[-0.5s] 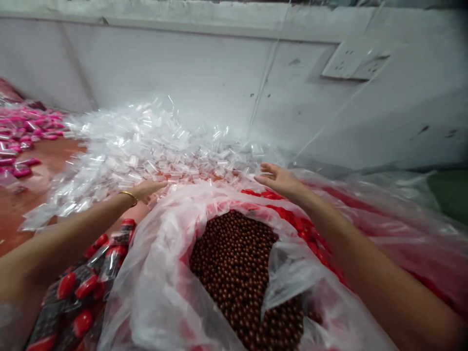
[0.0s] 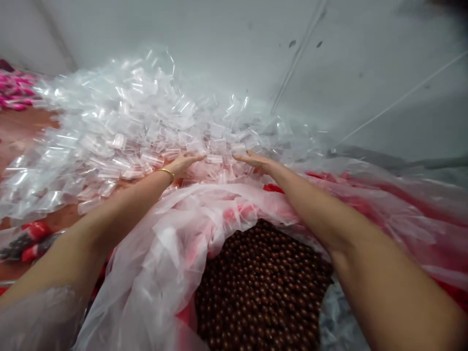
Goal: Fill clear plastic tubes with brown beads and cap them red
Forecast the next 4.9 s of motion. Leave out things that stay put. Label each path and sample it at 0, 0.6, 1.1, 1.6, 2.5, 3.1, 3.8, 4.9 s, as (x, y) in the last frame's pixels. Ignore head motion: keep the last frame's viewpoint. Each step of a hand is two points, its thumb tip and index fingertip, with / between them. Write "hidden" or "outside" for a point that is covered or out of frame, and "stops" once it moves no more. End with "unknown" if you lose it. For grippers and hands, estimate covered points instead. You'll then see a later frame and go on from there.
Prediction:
bunch of empty clear tubes: hidden (248, 152) (267, 246) (253, 274) stops
clear plastic tube: hidden hidden hidden hidden hidden (248, 336) outside outside

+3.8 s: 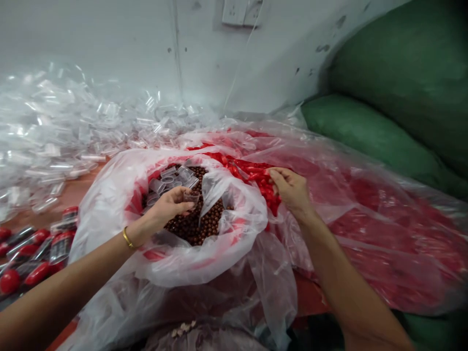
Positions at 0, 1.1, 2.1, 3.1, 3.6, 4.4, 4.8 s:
clear plastic tube: (189, 200) (193, 186) (189, 190) (192, 210) hidden hidden hidden
red cap: (271, 175) (227, 172) (195, 182) (197, 209) hidden hidden hidden
clear plastic tube: hidden hidden hidden hidden hidden (172, 195) (188, 194)
left hand: (199, 206)/(193, 195) (204, 197)/(199, 188) (197, 194)/(195, 189) (197, 218)/(198, 215) unknown
right hand: (271, 171)/(264, 173) (225, 175)/(225, 169) (196, 185)/(187, 175) (183, 177)/(177, 163) (245, 172)/(237, 170) (216, 189)/(213, 188) (214, 190)/(210, 189)

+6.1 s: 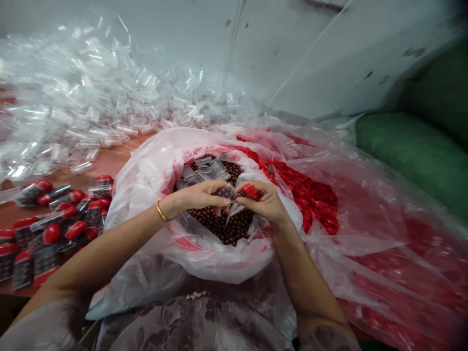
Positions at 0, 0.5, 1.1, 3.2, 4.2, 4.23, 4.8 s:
clear plastic tube: (226, 193) (225, 190) (229, 191) (111, 192) hidden hidden hidden
red cap: (249, 191) (237, 183) (238, 185) (106, 199) hidden hidden hidden
red cap: hidden hidden hidden (303, 201) (256, 207) (256, 207) (264, 207)
left hand: (235, 206)/(231, 200) (232, 198)/(229, 192) (238, 199)/(235, 196) (138, 189)/(139, 182) (213, 198)/(217, 188) (211, 199)/(216, 188) (205, 211)/(205, 206)
right hand: (233, 198)/(236, 194) (241, 185)/(235, 184) (243, 197)/(236, 175) (299, 202)/(299, 201) (248, 205)/(247, 205) (248, 205)/(247, 205) (252, 205)/(253, 205)

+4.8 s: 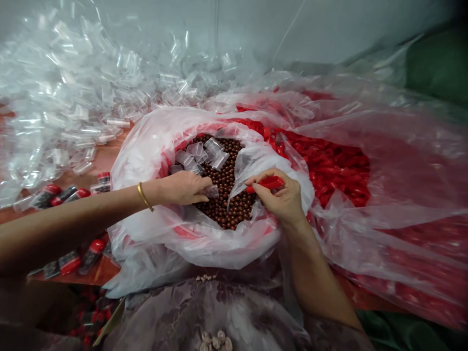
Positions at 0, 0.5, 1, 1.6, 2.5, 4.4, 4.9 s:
clear plastic tube: (211, 192) (218, 174) (225, 179) (215, 171) (223, 173) hidden hidden
red cap: (266, 184) (269, 178) (267, 173) (247, 166) hidden hidden hidden
left hand: (203, 197)/(204, 191) (221, 178)/(219, 178) (231, 187)/(233, 176) (229, 184)/(228, 172) (229, 183)/(229, 179) unknown
right hand: (253, 184)/(254, 184) (254, 181)/(254, 180) (268, 171)/(260, 171) (233, 172)/(230, 160) unknown

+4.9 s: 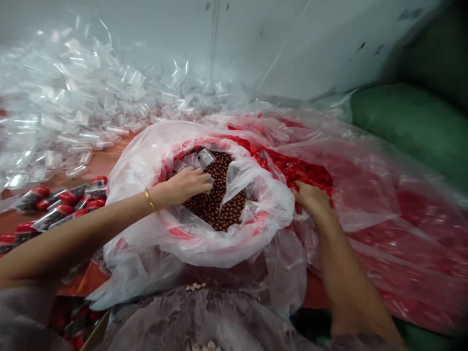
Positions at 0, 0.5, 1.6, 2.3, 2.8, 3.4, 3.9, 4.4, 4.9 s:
clear plastic tube: (208, 182) (206, 196) (224, 180) (227, 182) (228, 189) (224, 198) (211, 196) hidden hidden
red cap: hidden (303, 168) (241, 179) (229, 172) (227, 183) (224, 194) (217, 190) (74, 200) hidden
left hand: (199, 187)/(209, 189) (208, 202)/(204, 196) (224, 190)/(221, 175) (227, 187)/(225, 189) (233, 195)/(228, 194) (222, 203)/(218, 206) (212, 198)/(211, 200) (88, 198)/(95, 183) (207, 167)/(206, 168)
right hand: (292, 187)/(295, 188) (297, 169)/(300, 167) (230, 182)/(231, 176) (234, 176)/(224, 169) (236, 174)/(222, 176) (239, 156)/(207, 150) (266, 145)/(231, 148) (254, 165)/(256, 168) (274, 156)/(278, 151)

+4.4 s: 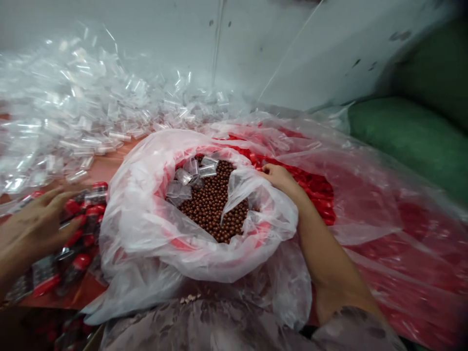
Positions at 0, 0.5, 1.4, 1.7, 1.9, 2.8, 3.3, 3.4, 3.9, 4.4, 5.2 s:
clear plastic tube: hidden (210, 165) (218, 180) (217, 190) (221, 187) (218, 205) (179, 198) hidden hidden hidden hidden
red cap: hidden (286, 165) (256, 181) (246, 177) (228, 179) (226, 205) (188, 192) hidden hidden hidden hidden
clear plastic tube: hidden hidden (208, 163) (208, 163) (208, 163) (208, 163) (208, 163) (208, 163) (208, 163) (214, 165) (218, 181)
red cap: hidden hidden hidden hidden hidden hidden hidden hidden (276, 165) (254, 188) (260, 192)
left hand: (86, 205)/(94, 189) (208, 175)/(207, 175) (222, 191)/(222, 181) (226, 201)/(228, 190) (227, 197)/(228, 190) (218, 215)/(215, 215) (191, 200)/(183, 202) unknown
right hand: (254, 173)/(257, 176) (276, 167)/(280, 162) (253, 182)/(251, 182) (248, 178)/(238, 174) (233, 181)/(224, 173) (234, 166)/(208, 159) (256, 156)/(249, 156) (265, 162)/(261, 162) (273, 165)/(273, 168) (248, 186)/(250, 185) (264, 181)/(250, 183)

